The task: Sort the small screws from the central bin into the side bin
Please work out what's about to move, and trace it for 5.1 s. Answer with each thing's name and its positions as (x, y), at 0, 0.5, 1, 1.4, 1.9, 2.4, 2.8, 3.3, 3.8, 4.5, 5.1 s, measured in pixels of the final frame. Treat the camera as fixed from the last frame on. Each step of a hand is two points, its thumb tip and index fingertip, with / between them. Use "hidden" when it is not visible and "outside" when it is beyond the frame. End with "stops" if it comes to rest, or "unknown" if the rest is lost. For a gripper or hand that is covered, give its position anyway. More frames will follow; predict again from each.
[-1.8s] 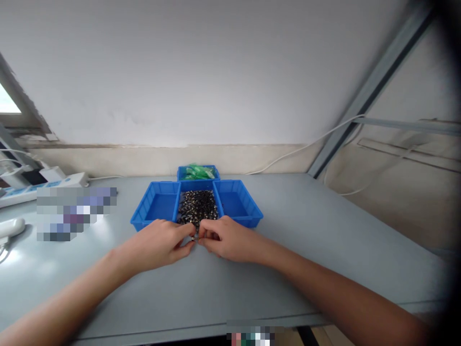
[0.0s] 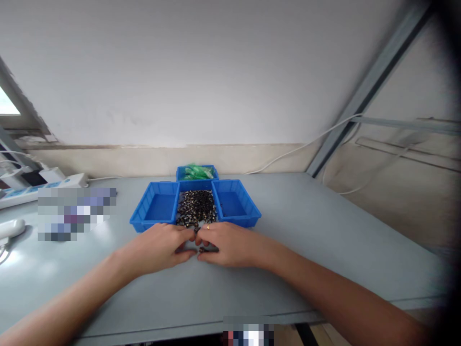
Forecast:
small black and brass screw: (201, 250) (198, 242) (193, 237) (194, 235) (196, 234) stops
left hand: (193, 251)/(190, 250) (193, 249)/(193, 249) (193, 243)/(187, 245) (191, 239)/(186, 246) (194, 239)/(191, 244) (192, 238)/(186, 245) (191, 236)/(185, 242) (193, 236)/(191, 234) stops
right hand: (201, 258)/(202, 251) (202, 248)/(203, 249) (200, 242)/(197, 242) (197, 239)/(196, 237) (200, 238)/(200, 241) (202, 238)/(203, 240) (201, 236)/(203, 238) (200, 234)/(202, 240) stops

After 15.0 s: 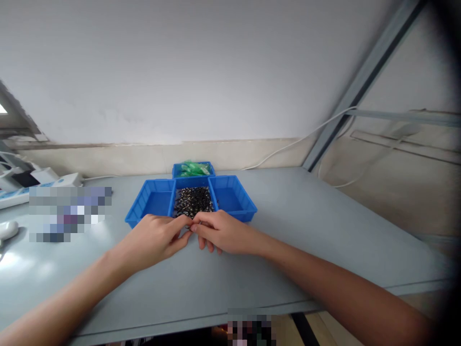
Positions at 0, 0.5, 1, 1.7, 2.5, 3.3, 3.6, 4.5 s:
small black and brass screw: (190, 227) (191, 228) (190, 221) (189, 225) (189, 225) (192, 226) (192, 232) (206, 195)
left hand: (188, 233)/(188, 229) (189, 237)/(189, 234) (187, 227)/(189, 221) (188, 231)/(182, 234) (186, 229)/(187, 227) (188, 231)/(186, 230) (187, 239)/(185, 241) (186, 234)/(179, 241)
right hand: (194, 228)/(196, 239) (191, 233)/(198, 238) (196, 218)/(190, 226) (194, 225)/(196, 230) (197, 228)/(196, 229) (196, 229)/(195, 231) (199, 237)/(202, 239) (210, 200)/(213, 204)

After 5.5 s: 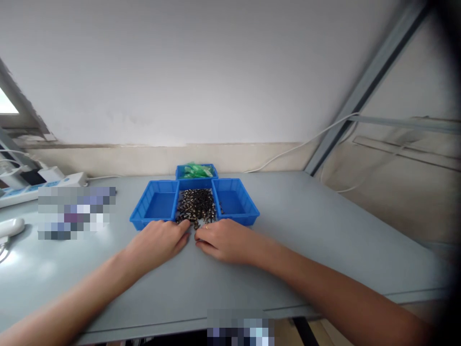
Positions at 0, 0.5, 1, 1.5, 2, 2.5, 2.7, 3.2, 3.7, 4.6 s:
left hand: (186, 234)/(183, 233) (188, 235)/(183, 238) stops
right hand: (200, 244)/(204, 245) (200, 244)/(204, 246) (200, 236)/(202, 237) (202, 234)/(202, 238) (202, 233)/(206, 237) (200, 235)/(205, 238) (200, 236)/(204, 239) (200, 236)/(205, 239) (201, 239)/(206, 242) (202, 235)/(203, 237)

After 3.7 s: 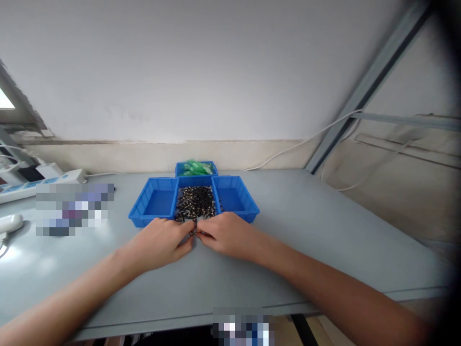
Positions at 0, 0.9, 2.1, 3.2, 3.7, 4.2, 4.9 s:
right hand: (200, 237)/(206, 240) (201, 233)/(202, 235) (201, 231)/(205, 236) (200, 228)/(204, 233) (200, 227)/(205, 234) (201, 233)/(205, 233) (199, 229)/(204, 233)

